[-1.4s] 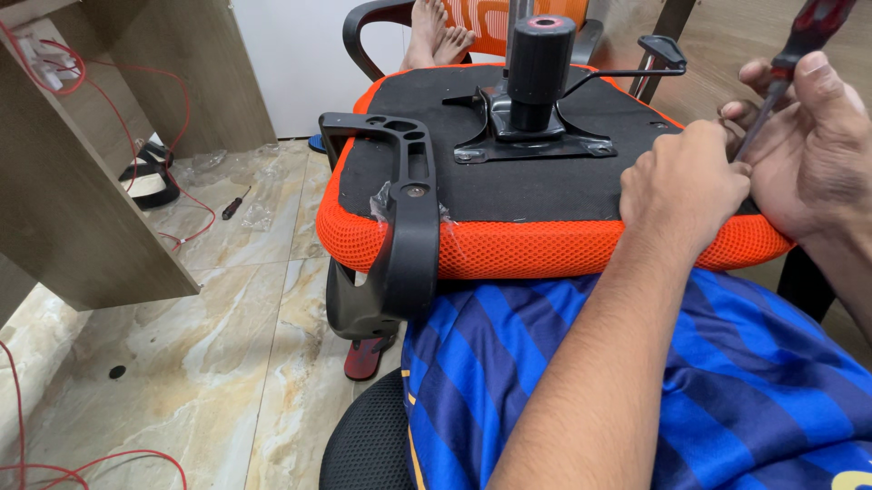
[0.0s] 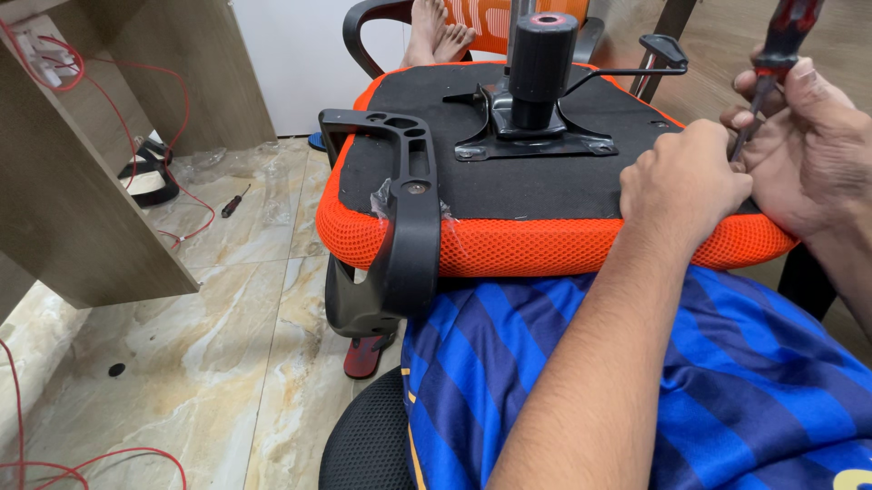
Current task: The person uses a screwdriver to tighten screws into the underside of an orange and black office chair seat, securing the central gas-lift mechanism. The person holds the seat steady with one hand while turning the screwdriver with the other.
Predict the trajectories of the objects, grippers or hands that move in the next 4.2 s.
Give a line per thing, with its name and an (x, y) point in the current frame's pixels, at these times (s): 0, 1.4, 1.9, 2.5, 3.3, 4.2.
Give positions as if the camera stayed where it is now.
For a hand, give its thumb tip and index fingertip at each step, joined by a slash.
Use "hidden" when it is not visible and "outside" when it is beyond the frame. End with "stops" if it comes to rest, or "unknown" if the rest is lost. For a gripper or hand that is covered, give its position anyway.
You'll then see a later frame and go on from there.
red and black screwdriver: (774, 64) (792, 66) (791, 70) (783, 70) (784, 65) (775, 68)
right hand: (810, 69)/(774, 78) (843, 67)/(784, 72) (844, 65)/(784, 67) (831, 65)/(776, 74) (839, 67)/(770, 66) (840, 69)/(768, 84)

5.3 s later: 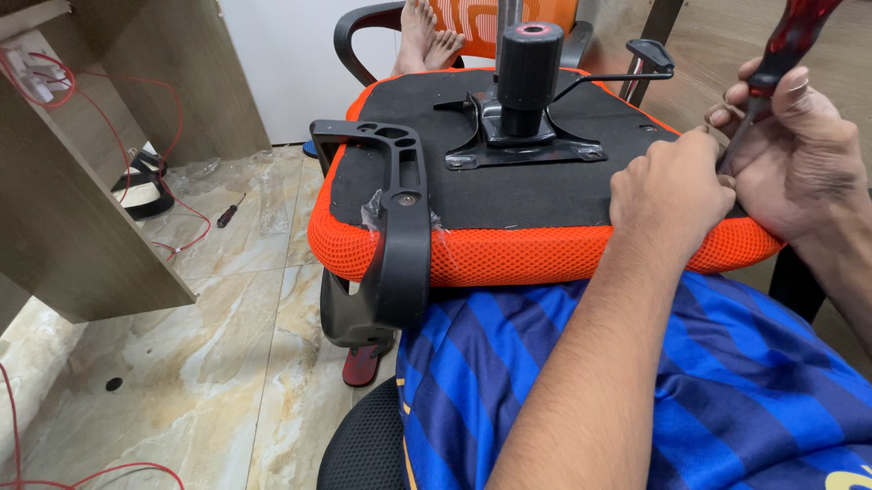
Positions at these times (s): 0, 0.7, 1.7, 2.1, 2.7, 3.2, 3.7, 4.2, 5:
red and black screwdriver: (766, 79) (767, 79) (751, 67) (736, 67) (761, 62) (764, 64) (771, 74) (740, 71) (742, 72)
right hand: (811, 73)/(757, 87) (811, 71)/(746, 77) (804, 35)/(753, 72) (780, 41)/(722, 63) (778, 56)/(747, 82) (803, 42)/(761, 96) (815, 59)/(759, 100) (783, 25)/(750, 84) (752, 48)/(730, 87)

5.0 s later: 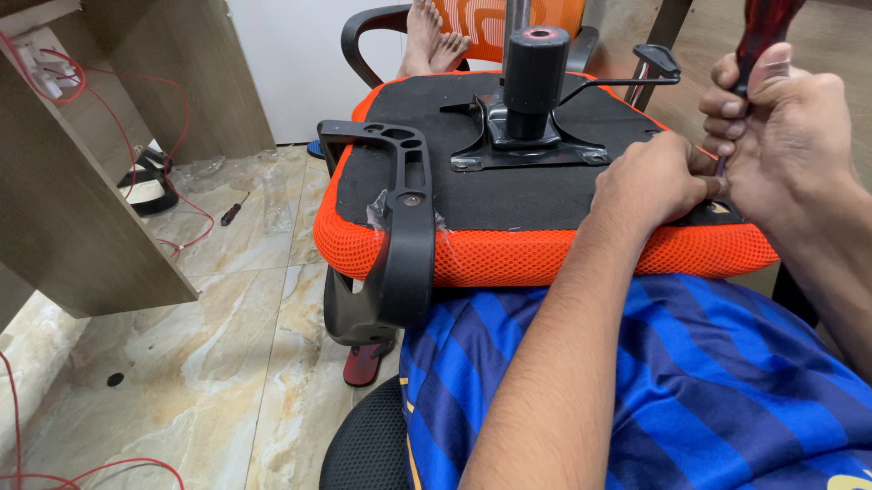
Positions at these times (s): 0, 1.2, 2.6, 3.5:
red and black screwdriver: (749, 75) (733, 87) (627, 112) (628, 121)
left hand: (725, 192)/(711, 171) (624, 135)/(614, 100) (579, 126)/(567, 126) (607, 141)/(581, 141)
right hand: (759, 51)/(737, 90) (743, 54)/(724, 77) (608, 135)/(610, 125) (609, 142)/(607, 135)

